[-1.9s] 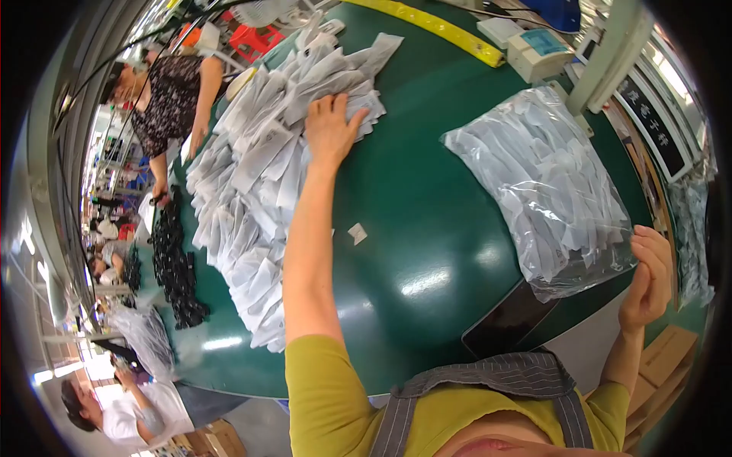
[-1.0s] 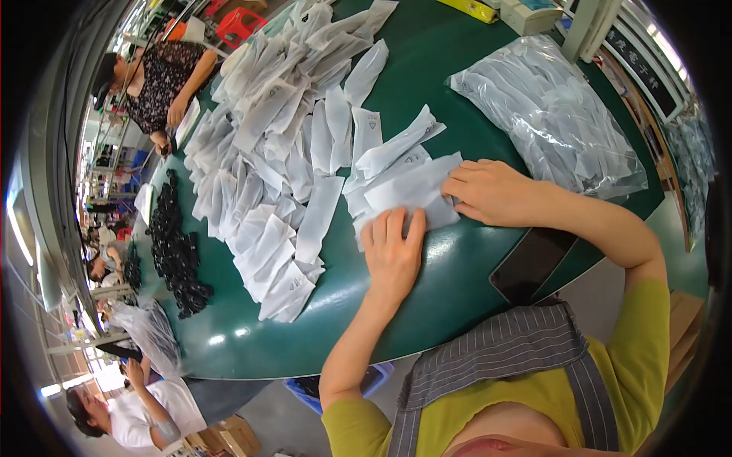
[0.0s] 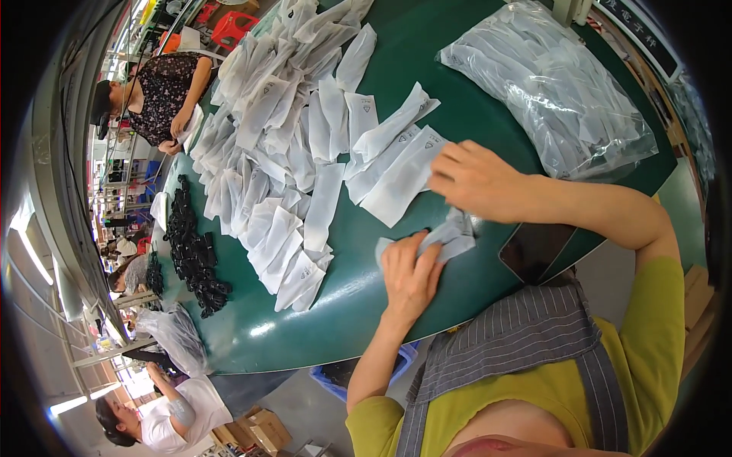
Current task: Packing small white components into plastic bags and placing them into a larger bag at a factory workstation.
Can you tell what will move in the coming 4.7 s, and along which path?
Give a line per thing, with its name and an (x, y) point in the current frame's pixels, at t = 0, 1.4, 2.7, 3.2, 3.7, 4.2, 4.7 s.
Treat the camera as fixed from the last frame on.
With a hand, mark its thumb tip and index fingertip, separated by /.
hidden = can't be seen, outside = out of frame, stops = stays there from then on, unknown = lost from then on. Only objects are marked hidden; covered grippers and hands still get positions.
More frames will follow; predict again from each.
clear plastic bag packed with white sleeves: (551, 91) (551, 91) (564, 78) (578, 83) (572, 90) (543, 86) (522, 88)
bunch of white sleeved components: (429, 242) (453, 241) (613, 198) (590, 161) (561, 130) hidden hidden
left hand: (440, 261)/(435, 243) (469, 269)/(433, 225) (557, 157)/(563, 138) (575, 186)/(601, 171) (584, 198)/(615, 177) (615, 157)/(617, 153) (627, 202)/(628, 201)
right hand: (455, 194)/(439, 181) (409, 167)/(397, 159) (622, 246)/(639, 188) (594, 198)/(613, 145) (553, 158)/(554, 124) (586, 169)/(587, 149) (593, 139)/(593, 133)

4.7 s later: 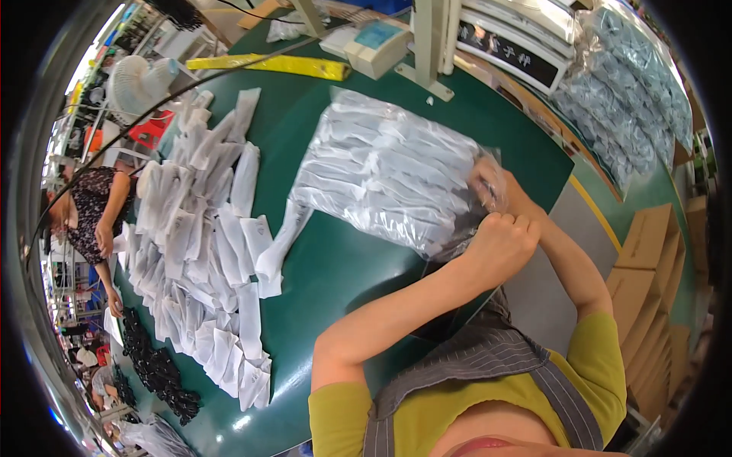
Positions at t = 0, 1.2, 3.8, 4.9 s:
left hand: (518, 237)/(519, 236) (412, 268)/(426, 257) unknown
right hand: (476, 187)/(475, 181) (405, 206)/(415, 237) unknown

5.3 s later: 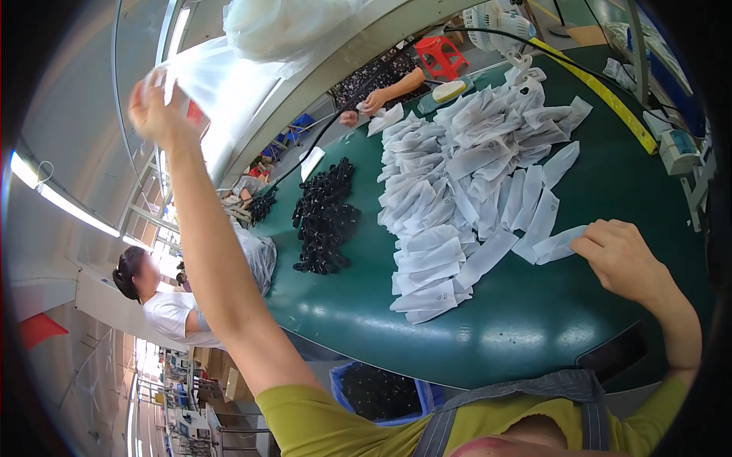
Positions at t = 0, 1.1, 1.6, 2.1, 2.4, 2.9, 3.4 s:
clear plastic bag: (217, 78) (569, 291) (524, 302) (486, 302) stops
bunch of white sleeved components: hidden hidden hidden (548, 235) (548, 271) (542, 255) (561, 271)
left hand: (148, 82)/(142, 83) (568, 294)/(563, 296) (593, 324)/(604, 307) (570, 317)/(583, 278) (559, 277)/(558, 251) (555, 267)/(551, 256) (569, 285)/(569, 259)
right hand: (592, 253)/(587, 249) (623, 270)/(623, 270) (502, 323)/(488, 309) (582, 251)/(575, 238) (568, 256)/(562, 248) (542, 203)/(538, 197) (539, 223)/(537, 216)

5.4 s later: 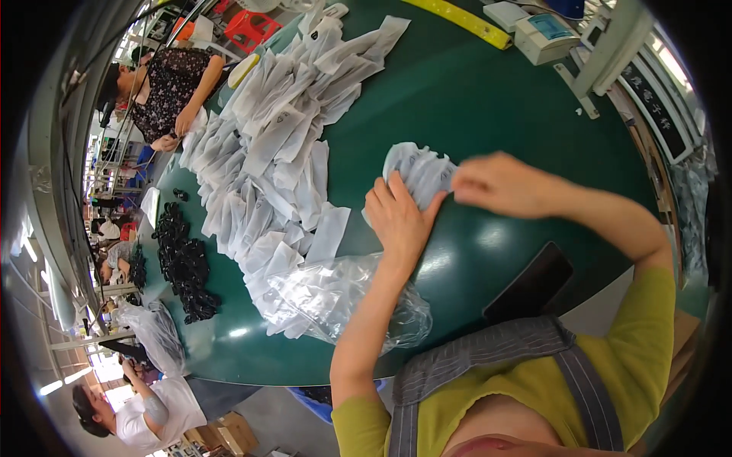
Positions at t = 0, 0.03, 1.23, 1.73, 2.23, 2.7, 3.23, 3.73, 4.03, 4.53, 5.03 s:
clear plastic bag: (349, 299) (349, 299) (366, 291) (433, 175) (503, 185) (500, 166) (491, 148) stops
bunch of white sleeved components: (412, 177) (419, 175) (431, 292) (435, 203) (444, 137) (484, 108) (473, 113) stops
bunch of white sleeved components: hidden hidden hidden hidden hidden hidden hidden (319, 333) (326, 341) (339, 337) (352, 335)
left hand: (446, 206)/(405, 173) (447, 198)/(405, 168) (404, 312)/(408, 297) (502, 256)/(505, 246) (463, 258)/(449, 236) (467, 214)/(481, 229) (320, 325)/(291, 316) (300, 346)/(302, 342) (306, 360)/(297, 353) (358, 340)/(348, 331) (374, 338)/(349, 323)
right hand: (454, 175)/(445, 151) (460, 197)/(452, 168) (449, 319)/(406, 282) (457, 237)/(435, 195) (449, 169)/(445, 114) (480, 117)/(481, 78) (411, 318)/(391, 310) (348, 321)/(305, 313) (357, 326)/(344, 323) (357, 316)/(344, 311) (349, 301)/(340, 300)

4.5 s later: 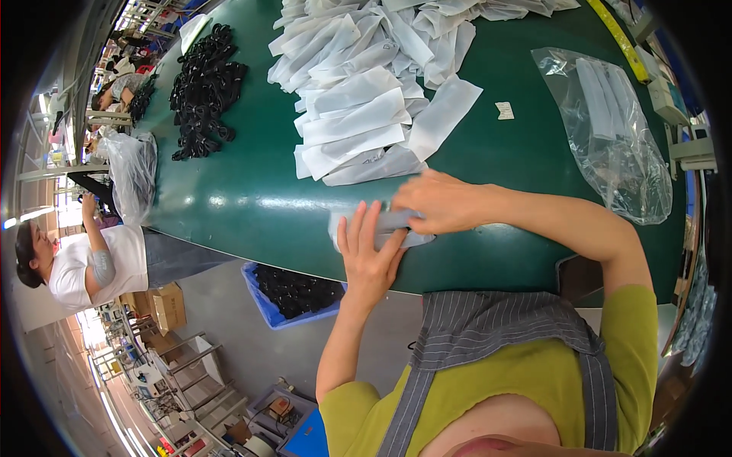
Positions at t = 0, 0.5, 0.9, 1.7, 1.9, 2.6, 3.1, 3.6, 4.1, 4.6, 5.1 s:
bunch of white sleeved components: (381, 230) (396, 234) (437, 249) (444, 236) (450, 225) (519, 194) (638, 234) (569, 127) (568, 97) hidden hidden
bunch of white sleeved components: hidden hidden hidden hidden hidden hidden hidden hidden hidden (348, 158) (394, 220)
left hand: (401, 243)/(399, 226) (417, 249)/(403, 216) (452, 271)/(440, 226) (467, 268)/(445, 207) (468, 255)/(445, 189) (512, 216)/(517, 176) (616, 205)/(634, 189) (647, 208)/(666, 205) (616, 231)/(636, 224) (387, 179)/(399, 154) (410, 231)/(413, 210)
right hand: (413, 214)/(401, 201) (417, 191)/(406, 185) (445, 193)/(435, 185) (450, 187)/(443, 172) (474, 208)/(463, 199) (505, 219)/(511, 159) (628, 250)/(645, 199) (568, 135)/(566, 101) (557, 109)/(575, 80) (601, 284)/(595, 258) (395, 137)/(378, 125)

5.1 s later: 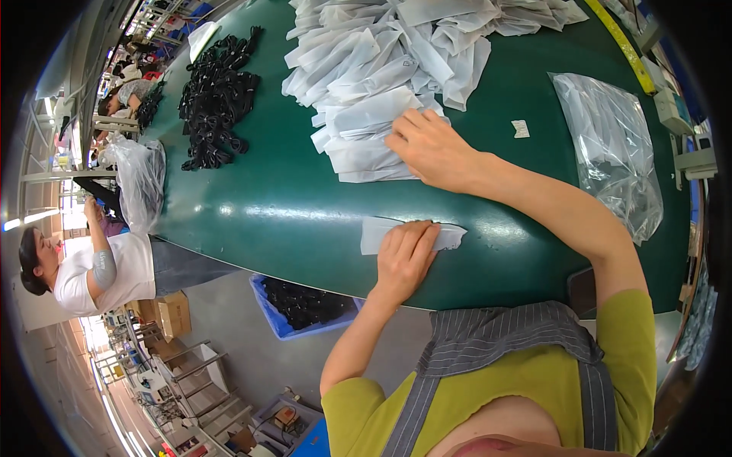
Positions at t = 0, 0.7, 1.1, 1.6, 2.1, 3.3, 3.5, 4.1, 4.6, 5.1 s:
bunch of white sleeved components: (412, 235) (404, 214) (422, 209) (434, 216) (465, 225) (520, 195) (518, 184) (680, 244) (627, 167) (628, 139)
left hand: (427, 246)/(431, 226) (423, 232)/(410, 197) (448, 234)/(432, 190) (457, 237)/(429, 188) (477, 256)/(464, 199) (511, 248)/(500, 202) (494, 243)/(494, 203) (593, 254)/(611, 233) (634, 222)/(646, 218) (627, 240)/(646, 232)
right hand: (414, 154)/(397, 142) (425, 183)/(422, 176) (442, 182)/(430, 169) (331, 128)/(330, 126) (417, 93)/(420, 89) (514, 223)/(531, 179) (493, 216)/(508, 160) (660, 278)/(695, 221) (608, 196)/(636, 153) (609, 136)/(635, 107)

